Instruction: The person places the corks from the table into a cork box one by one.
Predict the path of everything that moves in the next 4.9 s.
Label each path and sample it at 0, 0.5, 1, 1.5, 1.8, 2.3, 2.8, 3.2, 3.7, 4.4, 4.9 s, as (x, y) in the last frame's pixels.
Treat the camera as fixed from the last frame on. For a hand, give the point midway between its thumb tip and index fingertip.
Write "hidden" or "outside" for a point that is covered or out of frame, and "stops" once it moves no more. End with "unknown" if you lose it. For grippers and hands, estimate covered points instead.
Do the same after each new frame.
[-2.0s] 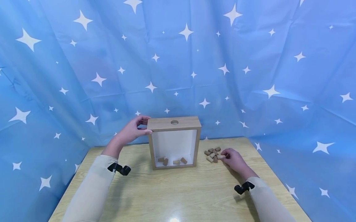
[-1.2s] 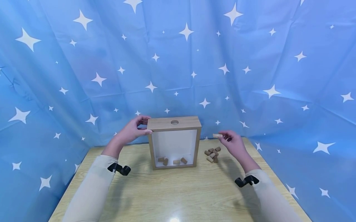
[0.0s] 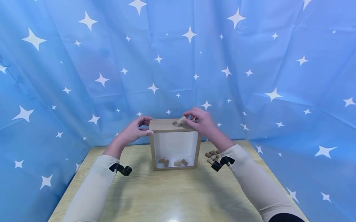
pale wine cork: (181, 120) (178, 122) (170, 139) (162, 157) stops
brown wine cork: (217, 161) (217, 161) (217, 161) (217, 161) (217, 161) (217, 161) (217, 161) (217, 161) (216, 161) (217, 161) (218, 153)
right hand: (187, 118) (183, 120) (185, 120) (198, 121) (211, 123) (223, 132) (223, 145) (222, 154) (219, 160) (220, 162) (221, 153)

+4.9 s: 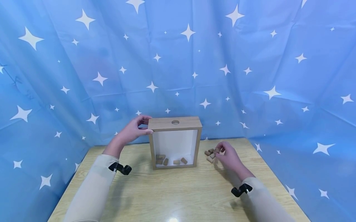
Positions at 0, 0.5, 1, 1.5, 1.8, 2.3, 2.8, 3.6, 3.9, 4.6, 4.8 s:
brown wine cork: (217, 152) (216, 141) (215, 125) (206, 117) (195, 114) (182, 117) (177, 120) (170, 161) stops
right hand: (220, 151) (220, 141) (218, 126) (210, 118) (201, 116) (189, 116) (183, 119) (183, 120) (194, 119) (216, 135) (216, 143)

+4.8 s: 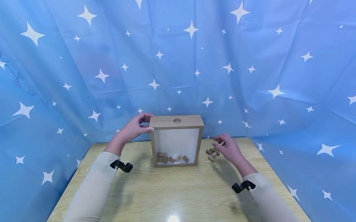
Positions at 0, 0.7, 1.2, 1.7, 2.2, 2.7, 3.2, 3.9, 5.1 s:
pale wine cork: (211, 158) (211, 158) (210, 158) (210, 158) (211, 156) (212, 148) (214, 135) (210, 118) (185, 116)
right hand: (218, 142) (214, 156) (213, 156) (214, 159) (215, 156) (215, 149) (217, 134) (213, 118) (190, 117)

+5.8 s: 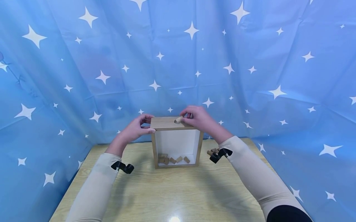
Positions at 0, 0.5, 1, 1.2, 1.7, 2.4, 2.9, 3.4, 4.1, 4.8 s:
pale wine cork: (179, 120) (192, 156) stops
pale wine cork: (215, 156) (215, 156) (215, 156) (215, 156) (215, 156) (215, 156) (214, 156) (214, 157) (214, 147) (211, 117)
right hand: (184, 118) (186, 118) (210, 119) (216, 123) (219, 136) (219, 153) (217, 156) (218, 158) (217, 148) (215, 118)

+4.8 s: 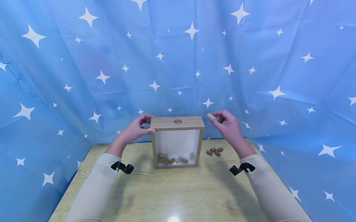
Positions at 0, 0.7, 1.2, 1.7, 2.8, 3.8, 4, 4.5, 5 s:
pale wine cork: (211, 117) (187, 117) (179, 119) (178, 121) (178, 157) stops
right hand: (215, 118) (193, 116) (185, 119) (184, 120) (219, 127) (225, 146) (223, 148) (220, 152) (221, 153)

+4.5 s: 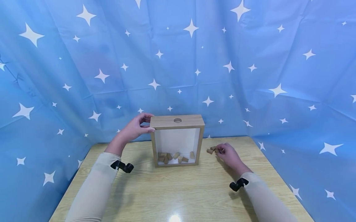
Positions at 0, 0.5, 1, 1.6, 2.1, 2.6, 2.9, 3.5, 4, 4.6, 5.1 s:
brown wine cork: (217, 152) (218, 152) (221, 137) (217, 120) (207, 110) (191, 110) (183, 112) (178, 117) (183, 155) stops
right hand: (221, 151) (222, 152) (224, 137) (220, 122) (210, 112) (195, 112) (187, 115) (182, 119) (192, 115) (222, 125) (225, 140)

